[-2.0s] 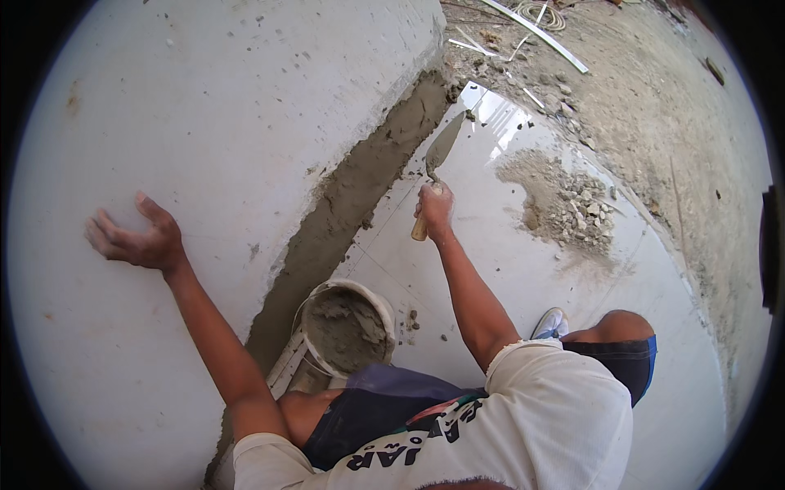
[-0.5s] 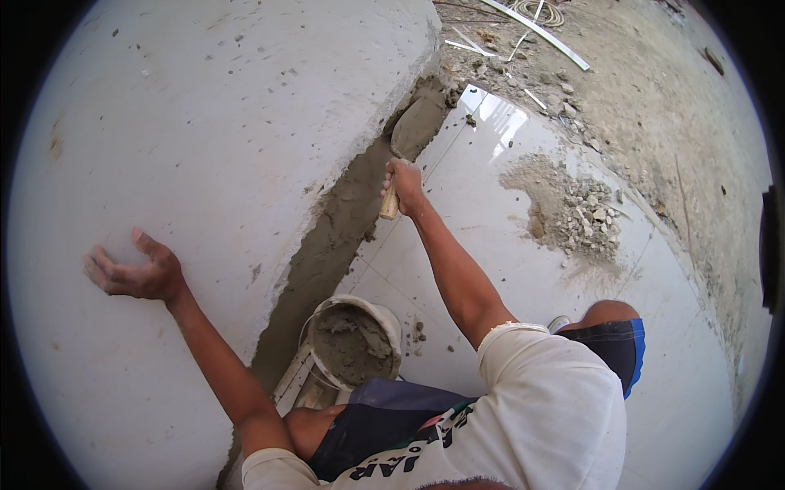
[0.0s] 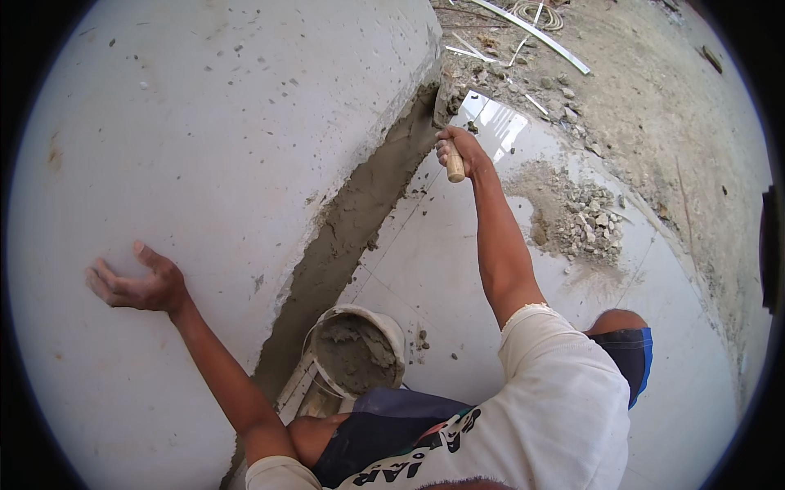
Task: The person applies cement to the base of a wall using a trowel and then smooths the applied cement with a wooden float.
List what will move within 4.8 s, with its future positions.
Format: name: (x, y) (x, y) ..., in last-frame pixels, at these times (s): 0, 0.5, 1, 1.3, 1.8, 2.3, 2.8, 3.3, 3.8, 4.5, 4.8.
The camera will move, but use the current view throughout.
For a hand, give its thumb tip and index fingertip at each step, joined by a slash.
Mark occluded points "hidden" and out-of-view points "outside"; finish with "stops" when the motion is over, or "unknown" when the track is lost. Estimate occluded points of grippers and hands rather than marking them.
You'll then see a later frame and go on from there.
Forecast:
pointed metal trowel with wooden handle: (443, 124) (430, 139) (445, 132) (423, 143) (354, 217) (345, 320) (374, 319) (422, 336) (397, 320) (434, 322) (424, 331)
white bucket of cement: (357, 352) (357, 352) (357, 352) (357, 352) (357, 352) (357, 352) (366, 340) (366, 340) (367, 336) (372, 332) (374, 327)
left hand: (138, 236)/(99, 256) (138, 230)/(98, 255) (139, 234)/(98, 257) (138, 234)/(97, 257) (259, 332)/(237, 319) (320, 358)/(331, 353) (315, 331)/(330, 334) (315, 325)/(333, 329) (313, 322)/(331, 325) stops
right hand: (441, 132)/(438, 135) (420, 158)/(421, 161) (442, 146)/(442, 149) (413, 158)/(412, 161) (375, 247)/(369, 244) (383, 322)/(369, 306) (407, 322)/(398, 314) (444, 345)/(453, 331) (428, 322)/(420, 310) (458, 326)/(468, 312) (453, 337)/(454, 322)

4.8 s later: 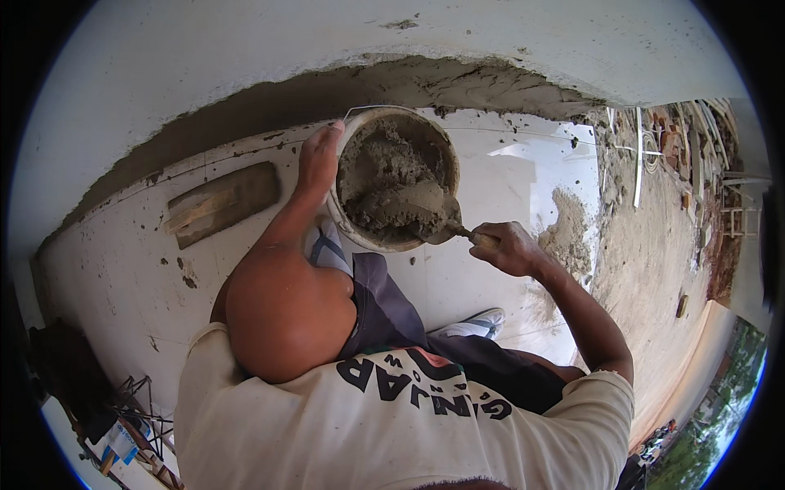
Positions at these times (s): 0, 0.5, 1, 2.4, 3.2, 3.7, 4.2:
pointed metal trowel with wooden handle: (444, 223) (444, 202) (442, 220) (561, 157) (582, 137) (564, 139) (549, 122)
white bucket of cement: (394, 178) (361, 181) (382, 180) (360, 181) stops
left hand: (336, 124)/(344, 132) (291, 144)/(303, 146) (316, 129)/(330, 135) outside unknown
right hand: (476, 251)/(476, 238) (478, 247)/(477, 230) (481, 250)/(482, 235) (540, 175)/(542, 172) (562, 133)/(570, 145) (548, 132)/(550, 140) (527, 111)/(527, 117)

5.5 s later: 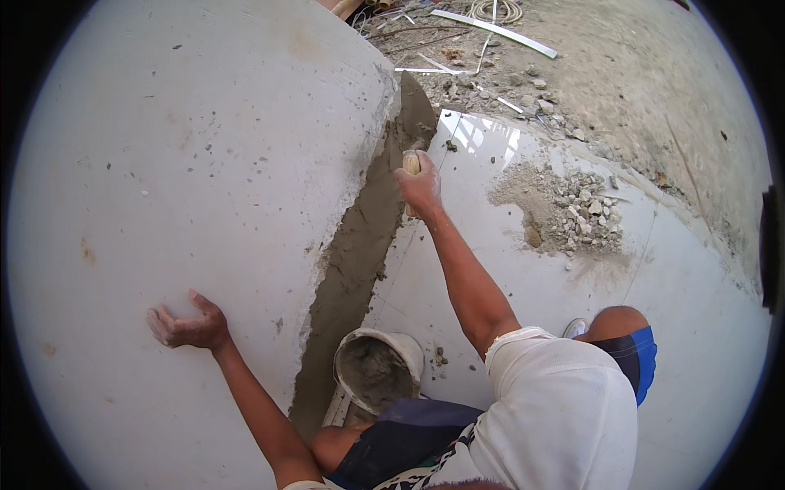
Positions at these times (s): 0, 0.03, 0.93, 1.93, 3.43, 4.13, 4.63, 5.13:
pointed metal trowel with wooden handle: (416, 132) (420, 129) (412, 144) (432, 143) (402, 168) (428, 154) (418, 160) (416, 170)
right hand: (402, 164)/(415, 150) (403, 165)/(417, 150) (409, 158)/(405, 162) (431, 159)/(429, 163) (397, 192)/(393, 196) (427, 170)/(423, 173) (421, 175)/(413, 185) (422, 178)/(412, 194)

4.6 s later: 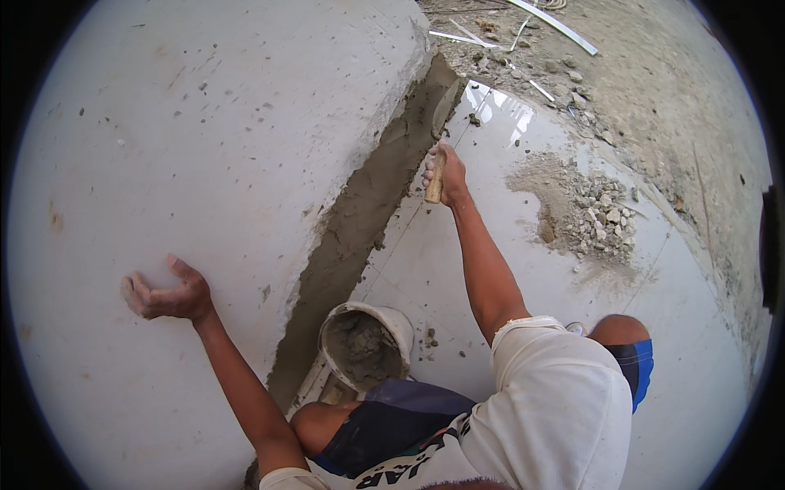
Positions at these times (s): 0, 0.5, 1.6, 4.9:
pointed metal trowel with wooden handle: (440, 127) (436, 137) (446, 93) (371, 332)
right hand: (442, 144)/(431, 153) (441, 146)/(428, 162) (450, 101)/(435, 118) (371, 320)/(382, 313)

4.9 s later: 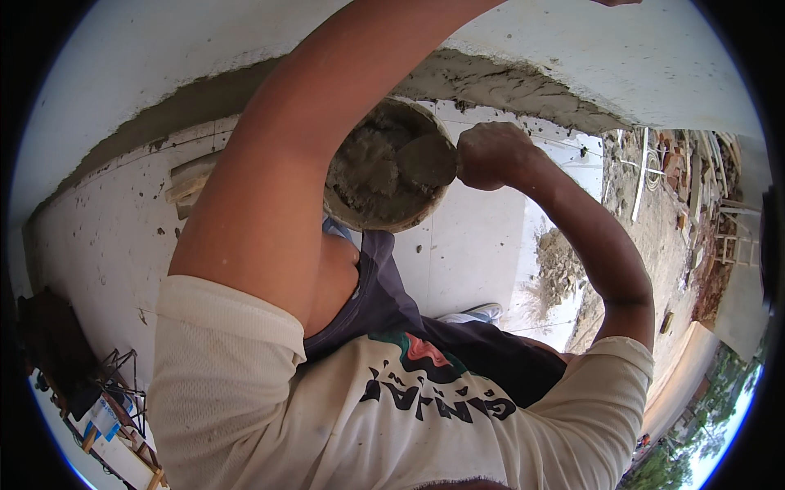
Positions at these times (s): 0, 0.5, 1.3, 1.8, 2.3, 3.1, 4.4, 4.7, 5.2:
pointed metal trowel with wooden handle: (439, 162) (430, 159) (600, 192) (601, 132) (580, 134) (590, 130) (558, 122) (548, 109) (580, 133)
right hand: (469, 159)/(476, 164) (476, 185)/(475, 186) (578, 180)/(582, 187) (584, 127)/(586, 138) (573, 144)/(567, 134) (584, 135)/(574, 126) (548, 129)/(537, 121) (543, 120)/(528, 112) (577, 136)/(568, 130)

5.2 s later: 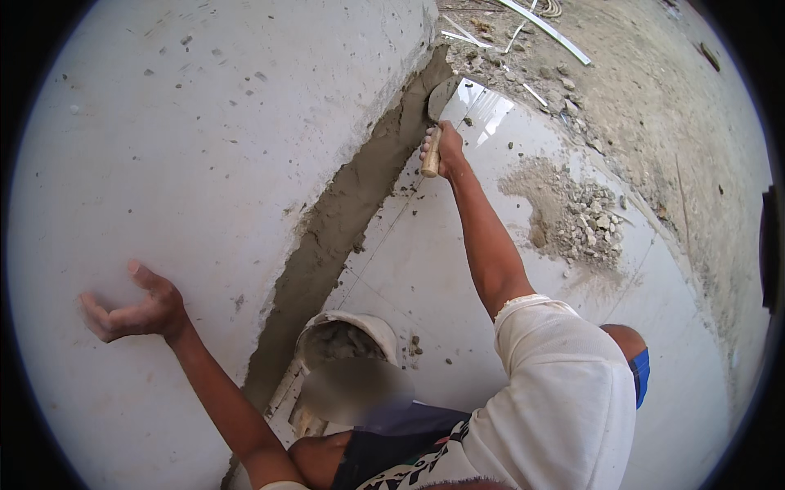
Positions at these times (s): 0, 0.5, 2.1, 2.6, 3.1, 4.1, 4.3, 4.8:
pointed metal trowel with wooden handle: (438, 115) (395, 168) (357, 308) (349, 359) (361, 337) (510, 133) (446, 115) (455, 122)
right hand: (441, 121)/(429, 130) (398, 177)/(387, 187) (399, 302)/(397, 287) (363, 347)/(368, 339) (383, 337)/(396, 325) (465, 145)/(486, 146) (425, 128)/(446, 129) (460, 130)/(447, 133)

